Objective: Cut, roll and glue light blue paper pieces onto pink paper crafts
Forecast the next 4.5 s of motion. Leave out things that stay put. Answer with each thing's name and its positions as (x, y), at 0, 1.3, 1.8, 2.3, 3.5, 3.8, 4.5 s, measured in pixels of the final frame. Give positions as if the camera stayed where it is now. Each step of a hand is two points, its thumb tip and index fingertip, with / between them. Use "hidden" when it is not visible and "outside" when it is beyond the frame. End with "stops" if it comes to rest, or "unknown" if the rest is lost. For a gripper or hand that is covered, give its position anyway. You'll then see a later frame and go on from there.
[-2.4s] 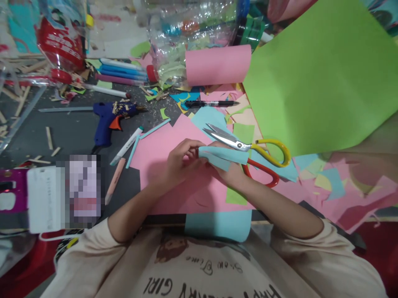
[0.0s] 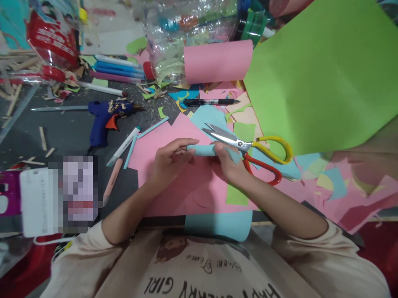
left hand: (198, 151)/(197, 143) (193, 145)/(191, 143) (193, 146)/(189, 144) (191, 146)/(189, 140) (195, 149)/(194, 149) (193, 146)/(185, 134) (187, 143)/(183, 133)
right hand: (215, 144)/(210, 162) (207, 144)/(210, 152) (205, 146)/(208, 154) (207, 145)/(211, 153) (210, 145)/(212, 156) stops

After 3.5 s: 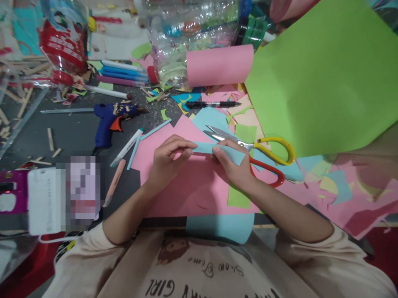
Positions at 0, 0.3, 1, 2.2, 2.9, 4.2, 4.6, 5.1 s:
light blue paper strip: (216, 149) (216, 149) (215, 148) (204, 151) (198, 158) (203, 149) stops
left hand: (196, 150)/(195, 150) (194, 148)/(187, 135) (189, 144)/(185, 135) (203, 149)/(196, 155) (210, 159)/(203, 160) (196, 145)/(192, 144) stops
right hand: (212, 146)/(214, 157) (211, 149)/(215, 159) (211, 148)/(215, 159) (214, 152)/(212, 156) (204, 156)/(208, 162) (210, 144)/(216, 152) (211, 145)/(218, 154) (211, 145)/(217, 150)

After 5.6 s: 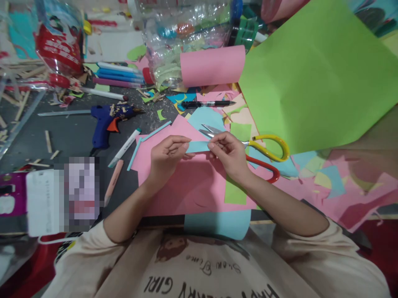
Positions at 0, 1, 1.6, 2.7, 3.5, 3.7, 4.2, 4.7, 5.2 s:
light blue paper strip: (198, 147) (201, 146) (201, 146) (197, 161) (205, 148) (205, 146) (213, 143) (199, 157) (195, 153)
left hand: (190, 144)/(187, 143) (191, 143)/(187, 144) (192, 144)/(190, 142) (199, 163)/(197, 151) (201, 160)/(200, 146) (200, 163)/(203, 155) (202, 167)/(207, 163) (196, 163)/(204, 145) (194, 158)/(197, 137)
right hand: (205, 143)/(211, 146) (209, 142)/(216, 145) (209, 142)/(216, 146) (201, 150)/(204, 150) (209, 141)/(213, 146) (212, 139)/(216, 144) (222, 128)/(226, 135) (213, 151)/(211, 145) (258, 162)/(246, 142)

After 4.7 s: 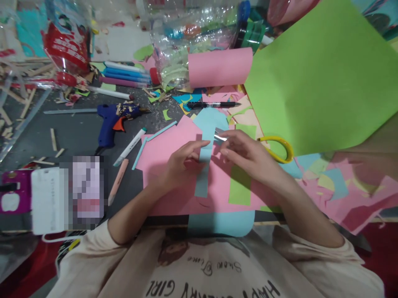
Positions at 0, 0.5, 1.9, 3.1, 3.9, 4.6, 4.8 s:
light blue paper strip: (205, 157) (200, 153) (200, 154) (194, 146) (202, 154) (218, 145) (216, 145)
scissors with yellow and red handles: (243, 146) (242, 146) (242, 154) (254, 151) (260, 144) stops
left hand: (202, 163)/(210, 145) (199, 158)/(202, 137) (199, 160)/(206, 144) (197, 151)/(195, 134) (199, 160)/(206, 140) (195, 152)/(198, 155) (196, 153)/(199, 155)
right hand: (220, 151)/(217, 146) (262, 163)/(250, 143) (247, 168)/(244, 154) (263, 159)/(257, 150) (204, 169)/(205, 152) (223, 144)/(219, 137) (224, 146)/(216, 150)

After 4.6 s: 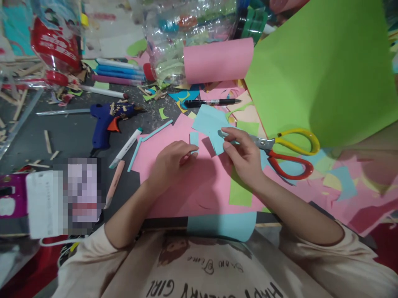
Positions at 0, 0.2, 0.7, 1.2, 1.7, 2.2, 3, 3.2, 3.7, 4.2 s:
light blue paper strip: (217, 144) (215, 144) (209, 148) stops
black pen: (213, 103) (213, 103) (213, 103) (213, 103) (213, 103) (213, 103) (271, 67) (261, 140) (251, 148) (247, 149)
left hand: (193, 152)/(196, 155) (194, 153)/(197, 155) (211, 174)/(212, 169) (210, 178)/(216, 168) (211, 178)/(218, 168) (214, 179)/(217, 166) (212, 177)/(218, 162) (212, 177)/(217, 162) (214, 178)/(218, 161) (215, 179)/(219, 160)
right hand: (223, 144)/(218, 136) (223, 145)/(215, 149) (215, 154)/(205, 155) (217, 145)/(211, 139) (214, 144)/(209, 146) (214, 143)/(210, 147) (237, 104)/(248, 101) (221, 137)/(229, 139) (214, 147)/(216, 150) (211, 149)/(214, 152)

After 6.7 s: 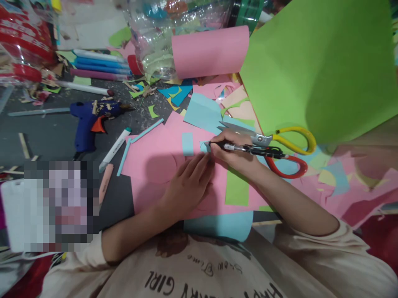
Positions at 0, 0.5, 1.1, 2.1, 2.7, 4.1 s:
light blue paper strip: (205, 148) (205, 148) (205, 148) (205, 148) (200, 139) (191, 148)
small light blue paper piece: (188, 144) (188, 144) (188, 144) (188, 144) (188, 144) (205, 157)
black pen: (246, 149) (256, 147) (256, 145) (241, 155) (238, 166) (234, 161)
left hand: (209, 178)/(213, 163) (209, 180)/(213, 163) (209, 179)/(212, 162) (209, 179)/(212, 162) (192, 161)/(201, 148) (193, 164)/(201, 161)
right hand: (212, 144)/(211, 150) (216, 142)/(218, 150) (216, 142)/(217, 147) (212, 140)/(204, 138) (213, 145)/(203, 145) (208, 147)/(209, 147)

